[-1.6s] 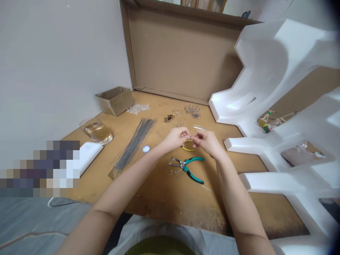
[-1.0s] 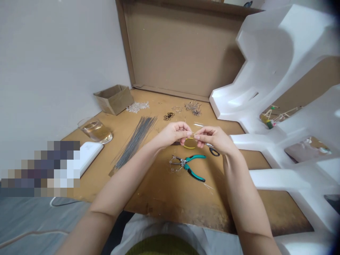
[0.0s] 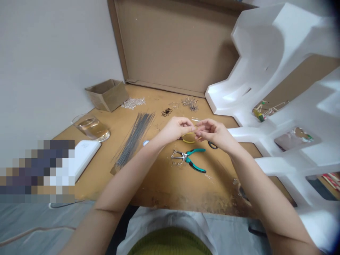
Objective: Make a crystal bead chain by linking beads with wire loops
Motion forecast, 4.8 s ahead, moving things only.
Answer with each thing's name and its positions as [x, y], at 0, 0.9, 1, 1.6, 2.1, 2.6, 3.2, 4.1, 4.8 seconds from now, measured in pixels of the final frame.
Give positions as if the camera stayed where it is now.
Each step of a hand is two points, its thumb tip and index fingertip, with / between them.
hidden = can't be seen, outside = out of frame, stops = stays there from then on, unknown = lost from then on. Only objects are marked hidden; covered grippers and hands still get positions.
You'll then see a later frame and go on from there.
teal-handled pliers: [188, 157] [222, 134] [225, 136] [218, 124] [217, 125] [217, 126] [227, 126] [224, 138] [217, 136]
small wire link with bead: [195, 128] [190, 121] [189, 121] [189, 123] [189, 123] [191, 121] [193, 123] [191, 130] [191, 129]
left hand: [196, 129]/[194, 131] [189, 120]/[185, 122] [189, 119]/[183, 122] [189, 121]/[180, 124] [189, 122]/[181, 124] [190, 121]/[186, 123] [192, 125]/[191, 125] [191, 132]/[186, 134] [192, 130]/[186, 133]
right hand: [195, 136]/[196, 130] [221, 142]/[220, 130] [222, 140]/[222, 127] [221, 126]/[218, 117] [219, 126]/[218, 117] [222, 129]/[219, 122] [232, 131]/[228, 128] [226, 140]/[222, 132] [224, 135]/[213, 127]

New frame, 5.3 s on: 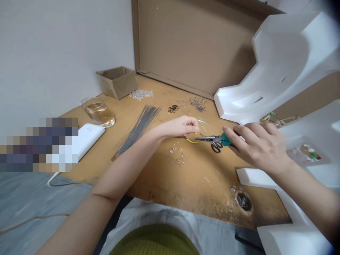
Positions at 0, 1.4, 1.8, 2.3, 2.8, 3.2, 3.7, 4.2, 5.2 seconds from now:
teal-handled pliers: [225, 140] [207, 156] [200, 155] [211, 154] stops
small wire link with bead: [200, 129] [201, 128] [194, 145] [189, 144] [179, 147] [180, 147] [188, 144] [184, 143] [185, 146]
left hand: [202, 130]/[194, 133] [203, 128]/[196, 129] [194, 146]/[189, 147] [187, 145]/[184, 145] [178, 145]/[177, 148] [180, 146]/[179, 149] [188, 147]/[189, 147] [183, 143]/[183, 144] [182, 144]/[185, 144]
right hand: [232, 140]/[222, 131] [207, 160]/[211, 156] [198, 157]/[200, 149] [190, 146]/[188, 148] [185, 150]/[182, 150] [185, 150]/[182, 152] [188, 148]/[186, 149] stops

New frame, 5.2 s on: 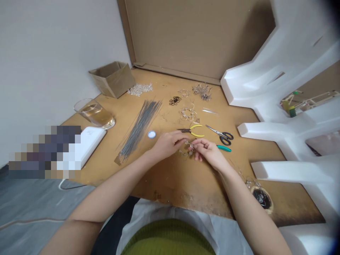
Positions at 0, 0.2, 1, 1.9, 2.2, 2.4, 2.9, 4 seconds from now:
crystal bead chain: [187, 150] [188, 151] [190, 148] [183, 151] [182, 151] [181, 151] [181, 155] [177, 156]
left hand: [185, 140]/[189, 140] [186, 141]/[189, 141] [186, 144]/[185, 147] [187, 141]/[186, 142] [184, 141]/[185, 140] [185, 140]/[185, 140] [186, 142]/[187, 141] [186, 143]/[187, 142]
right hand: [194, 146]/[192, 144] [194, 144]/[193, 145] [192, 148]/[193, 145] [191, 146]/[191, 145] [190, 147]/[190, 145] [189, 147]/[190, 145] [187, 147]/[187, 146] [186, 149]/[188, 148]

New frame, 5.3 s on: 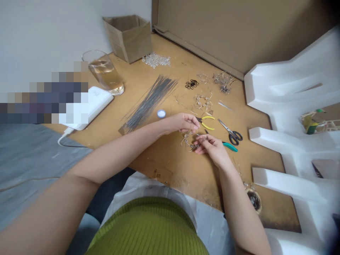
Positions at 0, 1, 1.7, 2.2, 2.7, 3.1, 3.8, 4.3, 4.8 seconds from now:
crystal bead chain: [188, 141] [188, 141] [194, 137] [194, 138] [195, 141] stops
left hand: [198, 129]/[199, 128] [198, 131]/[198, 128] [197, 131]/[197, 127] [201, 127]/[196, 129] [198, 134]/[195, 135] stops
right hand: [198, 137]/[197, 139] [198, 139]/[198, 137] [206, 135]/[206, 134] [204, 135]/[202, 135] [201, 136]/[200, 135] [200, 138]/[199, 137] [207, 133]/[200, 136] [204, 135]/[198, 138] [212, 136]/[208, 135]

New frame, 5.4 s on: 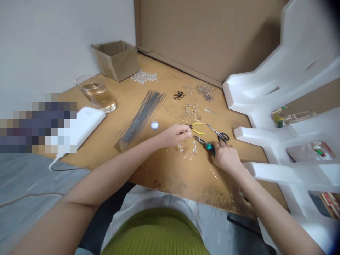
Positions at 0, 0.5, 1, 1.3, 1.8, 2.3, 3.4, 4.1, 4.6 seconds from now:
teal-handled pliers: [209, 147] [221, 148] [216, 145] [215, 146] [216, 148] [216, 148] [219, 151] [222, 157] [231, 152]
crystal bead chain: [187, 149] [184, 146] [185, 145] [185, 146] [185, 146] [186, 145] [188, 141] [192, 140] [186, 144]
right hand: [215, 154]/[213, 144] [227, 156]/[224, 143] [222, 151]/[220, 142] [223, 152]/[220, 142] [223, 154]/[220, 145] [223, 154]/[220, 144] [226, 159]/[223, 155] [227, 166]/[223, 165] [224, 160]/[222, 155]

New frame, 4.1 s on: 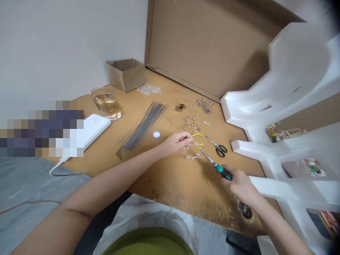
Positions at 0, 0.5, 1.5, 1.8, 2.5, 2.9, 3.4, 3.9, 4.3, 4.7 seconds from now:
teal-handled pliers: [219, 169] [228, 164] [206, 154] [208, 154] [214, 177] [214, 174] [214, 173] [215, 175] [215, 175] [213, 159]
crystal bead chain: [191, 151] [186, 155] [190, 166] [190, 171] [189, 167] [192, 166] [194, 166] [196, 168] [194, 169] [189, 170]
left hand: [193, 141]/[192, 144] [192, 141]/[189, 146] [195, 155]/[191, 159] [198, 159]/[194, 162] [195, 155]/[192, 156] [197, 153]/[195, 155] [197, 153]/[195, 156] [197, 156]/[195, 159] [196, 157]/[194, 159] [199, 162]/[196, 163]
right hand: [225, 178]/[220, 177] [222, 172]/[220, 167] [200, 160]/[201, 156] [199, 159]/[201, 155] [219, 184]/[219, 181] [217, 182]/[217, 178] [218, 181]/[217, 178] [219, 182]/[221, 181] [221, 183]/[222, 182] [206, 166]/[207, 160]

